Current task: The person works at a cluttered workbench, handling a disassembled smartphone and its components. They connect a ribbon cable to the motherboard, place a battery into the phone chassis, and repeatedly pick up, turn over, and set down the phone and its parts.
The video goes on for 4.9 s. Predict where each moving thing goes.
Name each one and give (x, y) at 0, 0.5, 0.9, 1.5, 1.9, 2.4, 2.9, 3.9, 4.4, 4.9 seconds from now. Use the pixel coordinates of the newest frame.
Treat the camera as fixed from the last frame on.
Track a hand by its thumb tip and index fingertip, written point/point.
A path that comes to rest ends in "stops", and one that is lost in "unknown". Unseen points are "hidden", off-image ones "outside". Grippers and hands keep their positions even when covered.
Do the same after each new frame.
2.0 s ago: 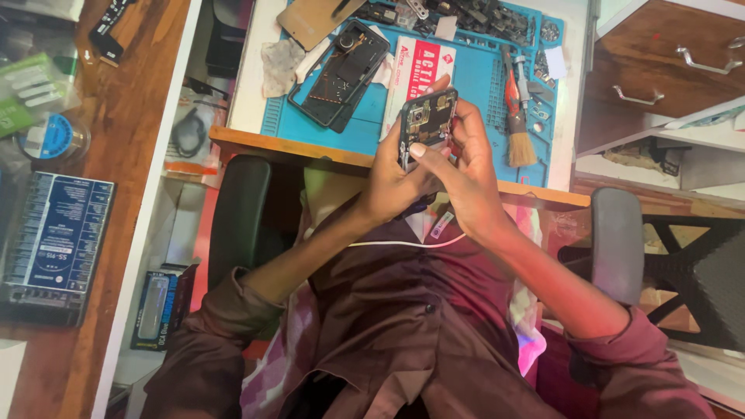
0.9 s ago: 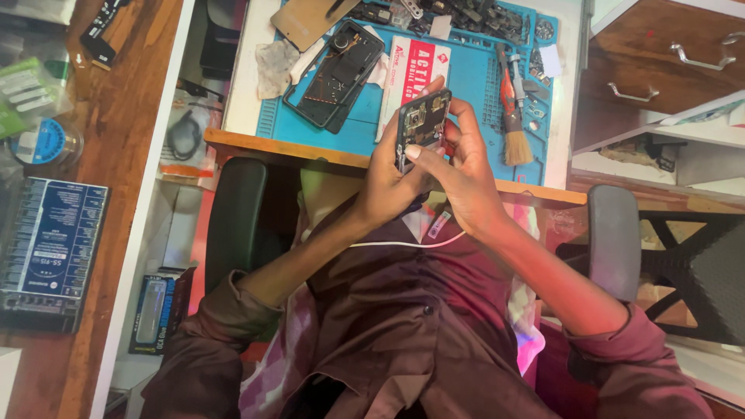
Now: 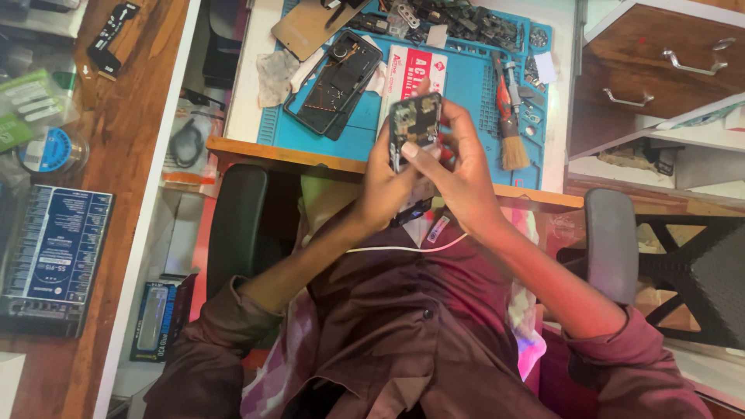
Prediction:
black smartphone with pink ACTIVE screen film and open back: (416, 130) (368, 117) (362, 148) (362, 175) (374, 165) (392, 158) stops
left hand: (433, 152)/(425, 110) (302, 82)/(347, 30) (306, 124)/(367, 56) (315, 149)/(347, 155) (338, 123)/(365, 138) (399, 119)/(409, 125) (407, 123)/(414, 127) (408, 128)/(414, 131) stops
right hand: (407, 151)/(426, 103) (416, 170)/(404, 164) (423, 208)/(404, 190) (401, 230)/(385, 219) (403, 208)/(387, 193) (427, 164)/(421, 159) (432, 168)/(428, 167) (428, 166)/(427, 166) (426, 165)/(423, 166) (424, 162)/(421, 164)

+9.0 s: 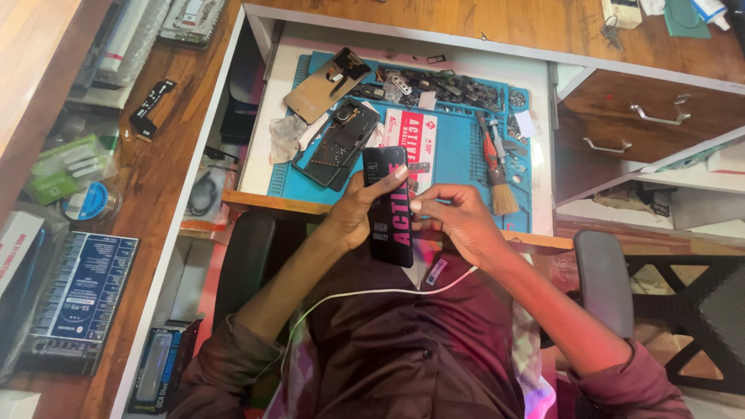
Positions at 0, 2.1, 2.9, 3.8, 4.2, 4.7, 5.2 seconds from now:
black smartphone with pink ACTIVE screen film and open back: (388, 206) (381, 193) stops
left hand: (400, 173)/(402, 171) (379, 153)/(384, 158) (378, 153)/(381, 157) (383, 157)/(380, 154) (380, 159)/(382, 154) (382, 161)/(385, 155) (373, 152)/(383, 157)

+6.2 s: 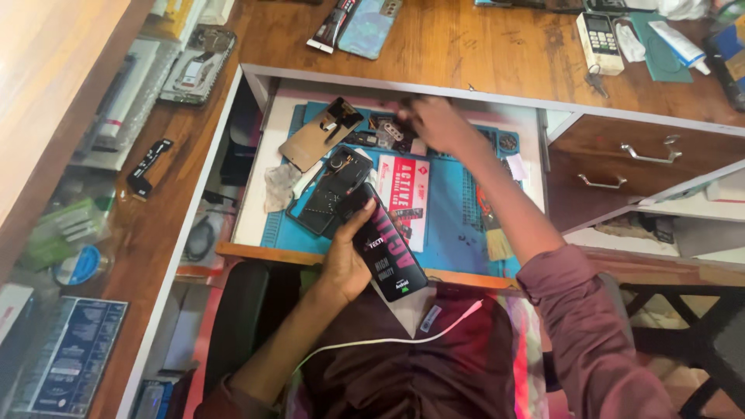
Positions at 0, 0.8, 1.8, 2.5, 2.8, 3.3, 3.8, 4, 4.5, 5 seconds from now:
black smartphone with pink ACTIVE screen film and open back: (383, 243) (380, 243) (386, 246) (392, 249) (389, 247) (387, 247) (404, 255) (404, 257) (410, 241) (406, 244)
left hand: (369, 205)/(383, 210) (368, 206)/(379, 209) (376, 208)/(388, 211) (381, 210)/(390, 208) (376, 210)/(385, 208) (376, 214)/(380, 206) (384, 215)/(412, 214) (379, 211)/(413, 213) (373, 213)/(403, 201) (374, 210)/(412, 209)
right hand: (409, 118)/(409, 107) (422, 105)/(412, 96) (649, 152)/(658, 154) (646, 148)/(653, 150) (535, 170)/(530, 154) (404, 268)/(398, 269) (407, 261)/(395, 244) (405, 264)/(395, 242) (421, 244)/(406, 227) (415, 249)/(422, 226)

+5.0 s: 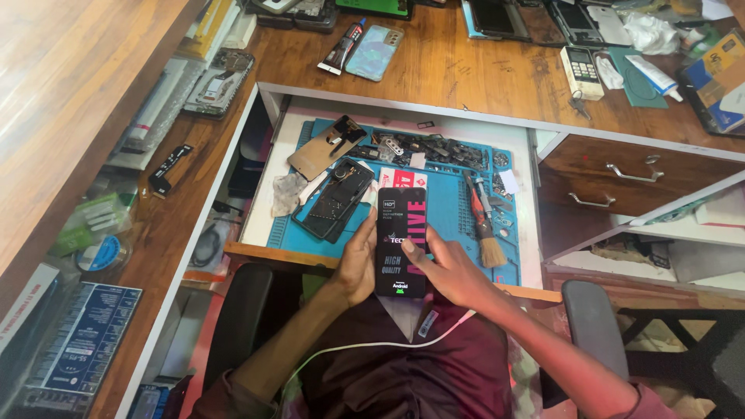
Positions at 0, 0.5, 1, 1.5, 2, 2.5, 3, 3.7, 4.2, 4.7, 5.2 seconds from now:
black smartphone with pink ACTIVE screen film and open back: (400, 242) (393, 238) (387, 230) stops
left hand: (371, 211)/(406, 211) (363, 203)/(408, 210) (360, 204)/(386, 199) (363, 207)/(388, 204) (364, 208)/(387, 205) (365, 208)/(387, 206) (365, 207)/(387, 205) (365, 208)/(383, 206) (365, 209)/(384, 206) (366, 206)/(400, 212) (366, 206)/(400, 212)
right hand: (408, 244)/(416, 229) (434, 217)/(426, 214) (425, 226)/(417, 234) (416, 256)/(418, 218) (419, 245)/(416, 219) (413, 257)/(420, 210) (414, 250)/(420, 218) (411, 255)/(422, 197) (415, 236)/(433, 200) stops

